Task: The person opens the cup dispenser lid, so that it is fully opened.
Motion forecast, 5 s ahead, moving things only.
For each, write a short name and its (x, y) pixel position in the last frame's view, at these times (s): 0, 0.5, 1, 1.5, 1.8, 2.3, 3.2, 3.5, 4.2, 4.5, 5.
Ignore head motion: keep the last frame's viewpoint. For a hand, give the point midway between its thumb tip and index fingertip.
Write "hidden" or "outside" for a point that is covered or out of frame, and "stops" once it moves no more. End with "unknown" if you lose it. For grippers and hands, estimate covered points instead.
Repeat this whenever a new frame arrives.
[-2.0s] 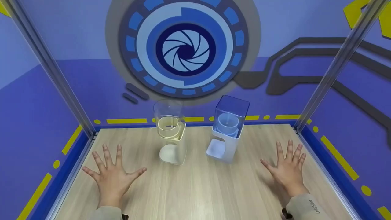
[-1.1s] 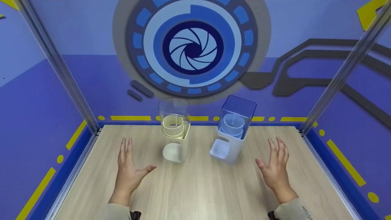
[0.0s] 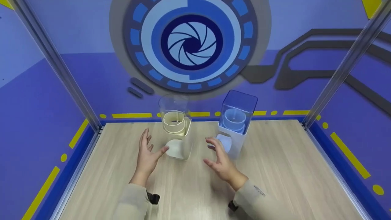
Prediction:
cream cup dispenser body: (177, 137) (177, 137) (177, 137) (178, 140) (180, 141) (184, 147) (185, 157) (186, 157) (185, 159) (187, 161) (192, 166)
clear plastic dispenser lid: (175, 111) (175, 111) (175, 111) (177, 114) (178, 115) (182, 121) (183, 130) (184, 130) (184, 131) (185, 133) (192, 137)
left hand: (160, 139) (163, 127) (166, 122) (168, 126) (164, 122) (171, 117) (176, 124) (176, 125) (175, 125) (174, 127) (181, 131)
right hand: (207, 150) (197, 113) (186, 104) (187, 106) (188, 106) (189, 109) (187, 116) (199, 125) (188, 139) (189, 142) (196, 146)

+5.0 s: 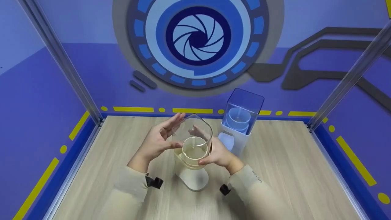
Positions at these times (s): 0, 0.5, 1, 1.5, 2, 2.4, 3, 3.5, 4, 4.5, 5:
cream cup dispenser body: (193, 164) (198, 167) (199, 170) stops
clear plastic dispenser lid: (194, 136) (199, 138) (202, 142) stops
left hand: (184, 129) (191, 130) (197, 135) (194, 137) (187, 143) (186, 161) (193, 161) stops
right hand: (197, 145) (204, 148) (206, 151) (212, 146) (203, 146) (203, 148) (203, 147) (204, 147) stops

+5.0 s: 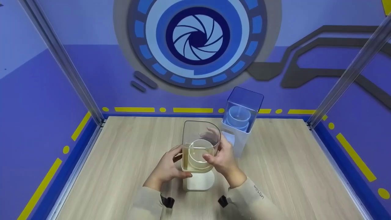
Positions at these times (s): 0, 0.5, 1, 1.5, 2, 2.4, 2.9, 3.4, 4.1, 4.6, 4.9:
clear plastic dispenser lid: (202, 142) (201, 143) (201, 142) (201, 142) (202, 142) (201, 142) (201, 141) (201, 141) (201, 141) (204, 135) (211, 122)
right hand: (207, 143) (206, 143) (206, 143) (206, 143) (209, 143) (209, 139) (206, 138) (207, 139) (207, 138) (210, 132) (218, 122)

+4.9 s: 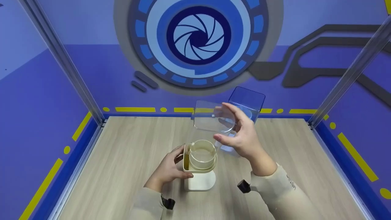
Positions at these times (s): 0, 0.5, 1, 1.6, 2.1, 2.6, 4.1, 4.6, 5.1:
cream cup dispenser body: (200, 169) (200, 168) (197, 166) (182, 163) (172, 162) (172, 162) (172, 162) (176, 161) (176, 161)
clear plastic dispenser lid: (213, 122) (213, 113) (206, 115) (199, 121) (191, 129) (188, 136) stops
left hand: (195, 160) (195, 161) (193, 159) (177, 155) (166, 154) (164, 154) (163, 152) (156, 145) (185, 147)
right hand: (220, 122) (220, 113) (212, 116) (204, 122) (198, 127) (195, 134) (198, 134) (209, 134) (235, 128)

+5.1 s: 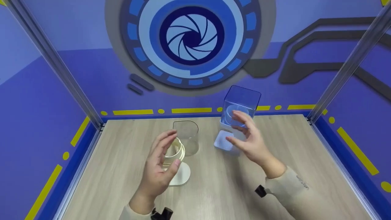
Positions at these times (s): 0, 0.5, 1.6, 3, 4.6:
blue lidded cup dispenser: (236, 120) (236, 120) (236, 121) (238, 129) (238, 138)
left hand: (181, 149) (214, 141) (224, 122) (227, 133) (229, 131)
right hand: (232, 127) (258, 108) (253, 100) (255, 104) (259, 112)

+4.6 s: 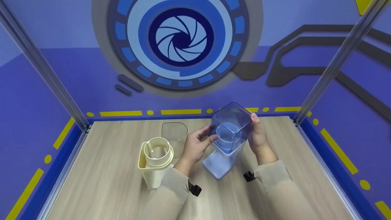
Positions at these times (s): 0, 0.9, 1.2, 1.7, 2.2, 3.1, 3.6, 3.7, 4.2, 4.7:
blue lidded cup dispenser: (227, 140) (227, 140) (227, 142) (228, 146) (229, 150) (229, 149) (230, 148) (230, 148) (230, 148) (233, 151)
left hand: (218, 132) (214, 132) (215, 136) (218, 139) (219, 137) (219, 137) (219, 136) (219, 137) (219, 144) (221, 150)
right hand: (247, 114) (240, 134) (241, 134) (240, 136) (239, 140) (237, 149) (238, 145) (238, 145) (242, 143) (243, 147)

